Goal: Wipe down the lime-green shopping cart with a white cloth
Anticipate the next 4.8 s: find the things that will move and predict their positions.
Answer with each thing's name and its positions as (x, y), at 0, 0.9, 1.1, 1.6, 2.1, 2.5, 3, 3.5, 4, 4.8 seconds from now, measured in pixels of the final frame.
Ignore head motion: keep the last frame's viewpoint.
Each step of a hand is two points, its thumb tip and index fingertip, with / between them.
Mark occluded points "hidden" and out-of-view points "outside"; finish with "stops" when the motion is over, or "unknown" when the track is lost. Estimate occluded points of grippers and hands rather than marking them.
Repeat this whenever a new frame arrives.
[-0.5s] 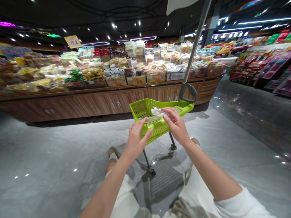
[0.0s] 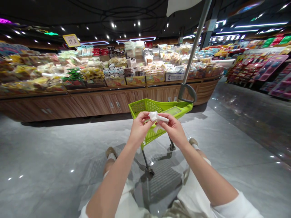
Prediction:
lime-green shopping cart: (156, 113) (153, 118) (152, 117) (149, 117) (149, 117) (149, 118) stops
white cloth: (156, 117) (167, 118) (160, 121) (160, 119) (148, 125) (147, 126) (148, 126) (160, 119) (146, 125) (157, 121)
left hand: (158, 119)/(153, 116) (144, 136)/(144, 118) (148, 139)/(146, 121) (145, 138)/(143, 122) (144, 137)/(140, 122) (144, 137)/(141, 123) (146, 138)/(143, 123) (148, 139)/(144, 123) (149, 138)/(145, 123) (153, 136)/(144, 124)
right hand: (159, 122)/(158, 116) (171, 121)/(165, 115) (163, 126)/(155, 118) (163, 127)/(155, 118) (156, 129)/(148, 121) (156, 131)/(148, 122) (157, 132)/(147, 124) (162, 129)/(154, 119) (156, 132)/(148, 124) (162, 130)/(153, 121)

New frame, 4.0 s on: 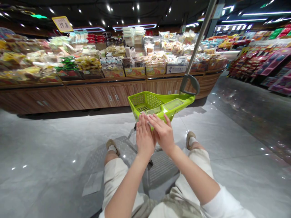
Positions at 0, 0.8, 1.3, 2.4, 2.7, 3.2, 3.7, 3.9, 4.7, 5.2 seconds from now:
white cloth: (148, 116) (160, 112) (160, 113) (158, 115) (172, 110) (159, 114) (151, 117) (171, 109) (165, 111) (151, 117)
right hand: (159, 123)/(150, 115) (165, 121)/(156, 112) (165, 121)/(158, 112) (165, 123)/(157, 112) (174, 119)/(167, 106) (166, 122)/(158, 111) (160, 126)/(152, 116) (173, 118)/(166, 106) (169, 121)/(161, 109) (161, 124)/(150, 115)

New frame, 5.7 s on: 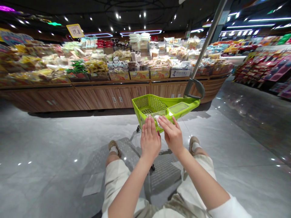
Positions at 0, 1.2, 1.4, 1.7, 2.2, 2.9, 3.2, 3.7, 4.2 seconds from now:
white cloth: (157, 119) (161, 118) (164, 117) (173, 113) (157, 120) (160, 119) (167, 115) (158, 121) (175, 112)
right hand: (165, 128)/(157, 118) (169, 128)/(161, 118) (170, 127)/(164, 116) (175, 124)/(169, 113) (167, 129)/(159, 119) (170, 127)/(162, 117) (173, 126)/(166, 115) (168, 129)/(159, 120) (177, 123)/(171, 113)

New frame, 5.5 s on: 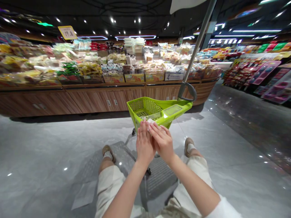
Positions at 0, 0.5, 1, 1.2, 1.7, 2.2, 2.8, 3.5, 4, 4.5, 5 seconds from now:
white cloth: (150, 123) (160, 118) (166, 116) (155, 121) (167, 115) (151, 123) (162, 118) (152, 122) (166, 115) (178, 109) (173, 113)
right hand: (158, 132)/(150, 124) (165, 128)/(157, 119) (168, 126)/(162, 116) (163, 130)/(154, 122) (168, 126)/(162, 117) (161, 132)/(153, 123) (168, 130)/(160, 120) (161, 132)/(153, 123) (168, 128)/(162, 116) (183, 115)/(177, 108) (177, 121)/(171, 112)

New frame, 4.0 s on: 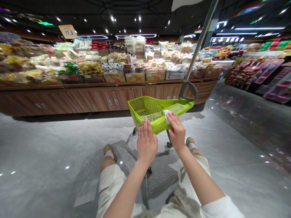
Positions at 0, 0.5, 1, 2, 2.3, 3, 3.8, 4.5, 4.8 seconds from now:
white cloth: (167, 114) (179, 108) (174, 112) (175, 114) (158, 121) (158, 121) (180, 115) (164, 116) (174, 115)
right hand: (169, 127)/(163, 115) (184, 115)/(178, 107) (178, 120)/(172, 111) (176, 123)/(173, 113) (163, 131)/(156, 124) (163, 131)/(159, 123) (180, 124)/(179, 113) (166, 127)/(160, 117) (177, 123)/(171, 114)

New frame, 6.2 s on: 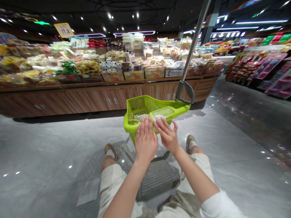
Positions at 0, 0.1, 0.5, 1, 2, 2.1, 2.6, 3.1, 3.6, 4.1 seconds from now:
white cloth: (158, 119) (169, 115) (159, 119) (158, 120) (158, 117) (172, 112) (171, 113) (174, 114) (177, 114) (180, 112)
right hand: (161, 133)/(155, 124) (171, 127)/(167, 118) (162, 132)/(155, 124) (162, 132)/(155, 125) (163, 130)/(155, 120) (176, 123)/(168, 113) (173, 124)/(167, 113) (175, 125)/(172, 116) (176, 125)/(174, 115) (179, 124)/(177, 113)

